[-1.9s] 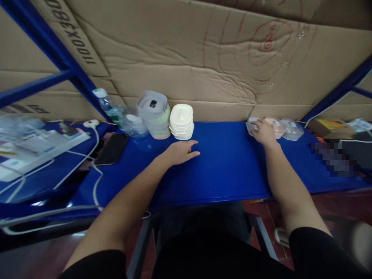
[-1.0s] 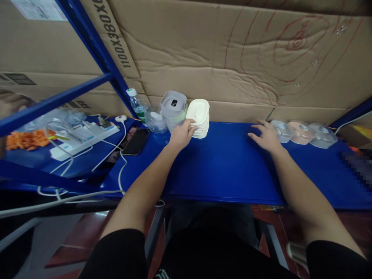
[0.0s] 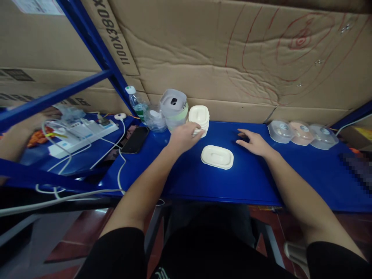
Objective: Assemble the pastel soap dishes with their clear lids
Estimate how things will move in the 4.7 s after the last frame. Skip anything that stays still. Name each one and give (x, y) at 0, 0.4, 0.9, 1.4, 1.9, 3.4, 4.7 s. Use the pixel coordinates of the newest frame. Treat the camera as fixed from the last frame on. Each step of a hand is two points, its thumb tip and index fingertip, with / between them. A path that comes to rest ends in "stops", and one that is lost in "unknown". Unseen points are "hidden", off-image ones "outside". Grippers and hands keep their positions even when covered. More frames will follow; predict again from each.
lavender slotted soap tray: (174, 101) (174, 100) (165, 84) (230, 135) (219, 148) (217, 152) (217, 152)
clear soap dish lid: (155, 117) (155, 117) (155, 117) (155, 117) (155, 117) (153, 117) (220, 141)
left hand: (202, 132)/(198, 130) (174, 115)/(169, 106) (172, 109)/(166, 105) (210, 132)/(208, 142) (211, 139)/(210, 146) (161, 119)/(153, 107) (210, 131)/(210, 138)
right hand: (236, 141)/(236, 129) (235, 143)/(233, 135) (235, 145)/(233, 137) (233, 146)/(251, 110) (226, 165)/(226, 138) (225, 163)/(221, 139) (226, 155)/(232, 124)

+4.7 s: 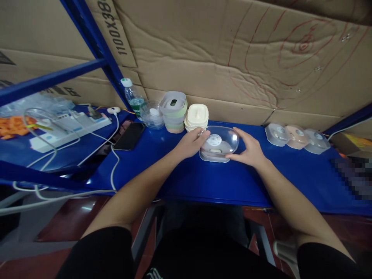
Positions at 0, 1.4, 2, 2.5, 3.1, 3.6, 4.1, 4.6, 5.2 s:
lavender slotted soap tray: (215, 153) (240, 138) (260, 131) (263, 135) stops
clear soap dish lid: (219, 141) (240, 133) (261, 127) (263, 130) stops
cream soap dish base: (198, 114) (198, 114) (198, 114) (198, 115) (203, 114) (215, 147) (212, 148) stops
lavender slotted soap tray: (173, 102) (173, 102) (173, 102) (173, 102) (173, 102) (173, 102) (174, 101) (167, 83) (222, 142)
left hand: (209, 130)/(208, 137) (213, 145)/(204, 139) (208, 136)/(206, 131) (193, 128)/(192, 118) (199, 131)/(199, 127) (200, 149)/(205, 152) (173, 112)/(169, 103) (166, 102)/(164, 104) (209, 131)/(211, 132)
right hand: (224, 156)/(231, 124) (239, 145)/(242, 128) (245, 139)/(252, 129) (236, 141)/(241, 130) (232, 145)/(233, 132) (234, 143)/(233, 133) (234, 144)/(232, 134) (234, 143)/(233, 130) (231, 137)/(228, 133)

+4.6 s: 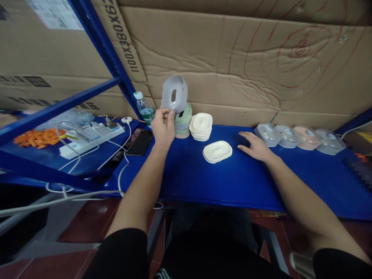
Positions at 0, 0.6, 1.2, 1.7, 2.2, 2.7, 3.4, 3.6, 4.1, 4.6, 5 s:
lavender slotted soap tray: (174, 95) (227, 146) (217, 148) (220, 155) stops
clear soap dish lid: (161, 122) (161, 122) (161, 122) (161, 122) (161, 122) (161, 121) (221, 125) (226, 139) (221, 146) (219, 150) (220, 150)
left hand: (173, 111)/(171, 113) (214, 135)/(216, 136) (207, 144)/(202, 151) (211, 147)/(207, 152) (185, 119)/(185, 117) (167, 127)/(161, 121) (204, 132)/(200, 132) (210, 134)/(209, 143) (212, 140)/(203, 155) (211, 144)/(200, 159) (211, 140)/(203, 156)
right hand: (238, 146)/(237, 133) (235, 140)/(232, 137) (227, 148)/(226, 142) (230, 169)/(225, 141) (229, 164)/(225, 142) (229, 163)/(225, 142) (234, 146)/(242, 121) (235, 146)/(234, 140) (231, 148)/(238, 156) (229, 147)/(232, 148) (230, 155)/(223, 145)

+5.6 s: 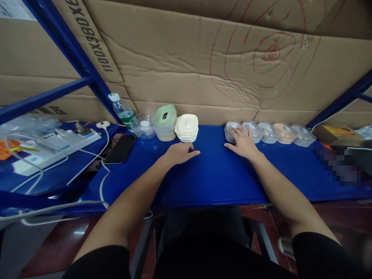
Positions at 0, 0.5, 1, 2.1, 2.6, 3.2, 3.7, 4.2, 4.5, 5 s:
cream soap dish base: (187, 124) (187, 125) (194, 127) (205, 160) (205, 160) (205, 160) (205, 160) hidden hidden hidden
green slotted soap tray: (164, 115) (164, 115) (164, 115) (165, 116) (174, 106) (211, 138) (208, 152) (205, 157) stops
left hand: (199, 152)/(192, 152) (196, 143)/(193, 131) (190, 139)/(187, 134) (175, 128)/(169, 118) (174, 126)/(170, 123) (201, 148)/(197, 140) (198, 147)/(200, 142) (196, 148)/(192, 153) (197, 149)/(194, 149) (163, 124)/(159, 119)
right hand: (225, 143)/(228, 131) (225, 143)/(228, 131) (220, 148)/(221, 133) (219, 151)/(217, 139) (219, 150)/(218, 137) (225, 142)/(225, 131) (218, 145)/(227, 151) (214, 152)/(225, 158) stops

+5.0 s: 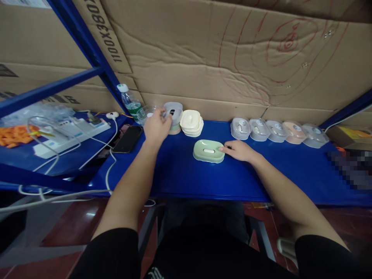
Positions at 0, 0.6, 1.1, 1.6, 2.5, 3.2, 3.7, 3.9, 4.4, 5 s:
green slotted soap tray: (209, 151) (209, 151) (209, 151) (209, 151) (209, 151) (208, 154) (211, 147) (219, 134) (222, 128) (222, 128)
clear soap dish lid: (149, 115) (150, 117) (150, 114) (169, 90) (211, 145) (209, 149) (211, 144) (220, 131) (223, 124) (223, 124)
cream soap dish base: (191, 120) (191, 120) (191, 120) (191, 120) (191, 120) (191, 120) (191, 120) (191, 120) (191, 121) (199, 119)
left hand: (168, 117)/(164, 112) (156, 124)/(153, 125) (151, 116)/(149, 117) (169, 113)/(167, 112) (200, 136)/(200, 140) (203, 142)/(199, 146) (202, 136)/(200, 136) (201, 136)/(198, 132) (194, 133)/(191, 126) (195, 134)/(193, 129)
right hand: (218, 148)/(229, 154) (218, 148)/(229, 154) (218, 148)/(229, 154) (222, 141)/(224, 136) (219, 141)/(229, 152) (216, 145)/(226, 156) (218, 159)/(212, 142) (218, 149)/(221, 129) (219, 148)/(216, 140) (220, 146)/(220, 133)

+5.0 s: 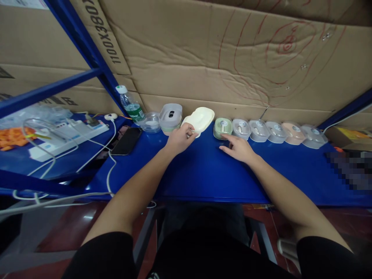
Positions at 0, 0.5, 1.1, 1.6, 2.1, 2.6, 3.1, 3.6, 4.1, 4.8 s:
cream soap dish base: (199, 121) (213, 145) (210, 158) (211, 160) (211, 160) (211, 160) (211, 160) hidden hidden hidden
lavender slotted soap tray: (171, 114) (171, 114) (171, 114) (173, 113) (197, 111) (218, 141) (212, 154) stops
clear soap dish lid: (151, 122) (151, 122) (151, 122) (151, 122) (151, 122) (151, 122) (151, 122) (151, 122) (150, 122) (213, 134)
left hand: (195, 135)/(192, 131) (202, 141)/(194, 144) (191, 132)/(186, 129) (175, 123)/(174, 122) (191, 128)/(188, 127) (205, 141)/(204, 135) (198, 149)/(199, 151) (179, 124)/(176, 123) (152, 126)/(145, 124) (200, 133)/(194, 141)
right hand: (220, 147)/(220, 134) (223, 142)/(229, 150) (218, 151)/(230, 156) (219, 152)/(229, 156) (221, 145)/(223, 138) (229, 137)/(233, 139) (218, 147)/(231, 155) (218, 149)/(230, 156) (218, 150)/(231, 155) (229, 139)/(225, 134)

